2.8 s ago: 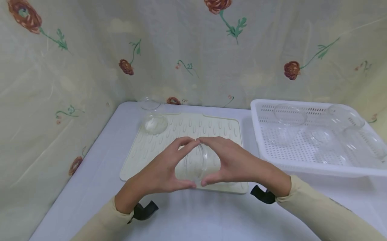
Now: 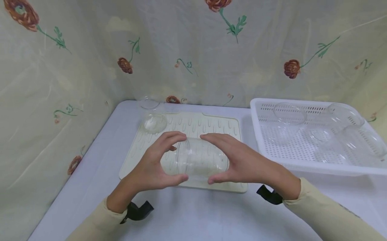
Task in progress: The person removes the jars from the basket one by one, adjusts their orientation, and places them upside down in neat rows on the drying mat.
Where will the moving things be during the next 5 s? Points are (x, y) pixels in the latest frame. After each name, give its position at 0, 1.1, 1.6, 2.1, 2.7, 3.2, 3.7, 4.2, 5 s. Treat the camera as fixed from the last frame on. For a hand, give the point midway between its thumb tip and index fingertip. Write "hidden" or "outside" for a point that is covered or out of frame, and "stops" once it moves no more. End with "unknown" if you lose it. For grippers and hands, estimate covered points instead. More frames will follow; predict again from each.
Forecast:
clear plastic jar: (201, 157) (198, 153) (197, 152) (197, 153) (210, 153) (216, 140) (219, 131) (216, 119) (201, 114)
left hand: (193, 155) (182, 144) (180, 143) (181, 145) (164, 159) (155, 164) (155, 167) (154, 164) (153, 162)
right hand: (207, 156) (216, 145) (216, 146) (215, 148) (223, 148) (224, 136) (223, 127) (218, 115) (204, 107)

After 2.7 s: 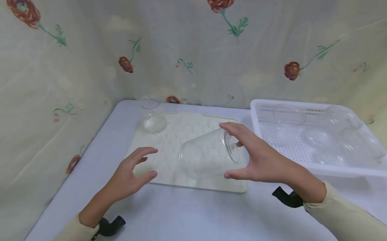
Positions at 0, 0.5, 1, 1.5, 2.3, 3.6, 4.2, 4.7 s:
clear plastic jar: (210, 153) (217, 140) (220, 132) (217, 119) (201, 114) (189, 118) (189, 117) (187, 116)
left hand: (165, 159) (155, 164) (155, 166) (154, 164) (153, 162) unknown
right hand: (224, 148) (225, 137) (224, 127) (220, 115) (205, 108) (193, 108) stops

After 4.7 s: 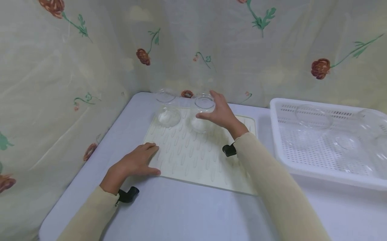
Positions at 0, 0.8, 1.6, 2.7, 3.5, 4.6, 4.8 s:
right hand: (207, 104) (207, 104) (225, 110) (278, 124) (305, 114) stops

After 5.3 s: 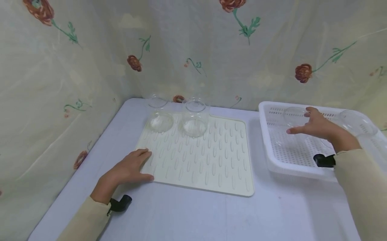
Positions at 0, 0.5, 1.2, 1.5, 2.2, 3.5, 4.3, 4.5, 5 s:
clear plastic jar: (292, 128) (292, 128) (294, 124) (294, 119) (291, 106) (244, 143) (223, 158) stops
right hand: (295, 119) (295, 118) (297, 114) (298, 107) (291, 98) (244, 137) (223, 154) stops

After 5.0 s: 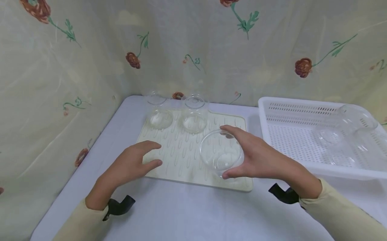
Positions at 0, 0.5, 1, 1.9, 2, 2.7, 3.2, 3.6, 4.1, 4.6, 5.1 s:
clear plastic jar: (222, 154) (214, 160) (209, 161) (206, 161) (205, 161) (208, 163) (208, 166) (209, 167) (212, 167) (212, 164) (210, 163)
left hand: (168, 152) (199, 155) (207, 159) (207, 160) (206, 160) (210, 163) (215, 167) (214, 169) (214, 169) (215, 161) (211, 159)
right hand: (223, 149) (217, 157) (212, 159) (214, 158) (213, 159) (213, 160) (211, 164) (210, 166) (216, 165) (216, 161) (214, 160)

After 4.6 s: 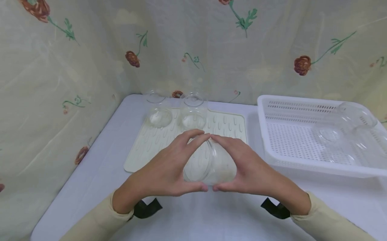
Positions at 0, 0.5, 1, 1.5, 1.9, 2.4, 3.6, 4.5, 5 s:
clear plastic jar: (210, 162) (208, 161) (207, 160) (208, 160) (207, 162) (208, 157) (198, 157) (197, 160) (216, 159)
left hand: (213, 159) (208, 157) (205, 156) (203, 157) (200, 158) (195, 148) (190, 141) (181, 147) (163, 151)
right hand: (214, 159) (212, 158) (213, 159) (217, 160) (220, 163) (222, 156) (217, 155) (216, 159) (226, 153)

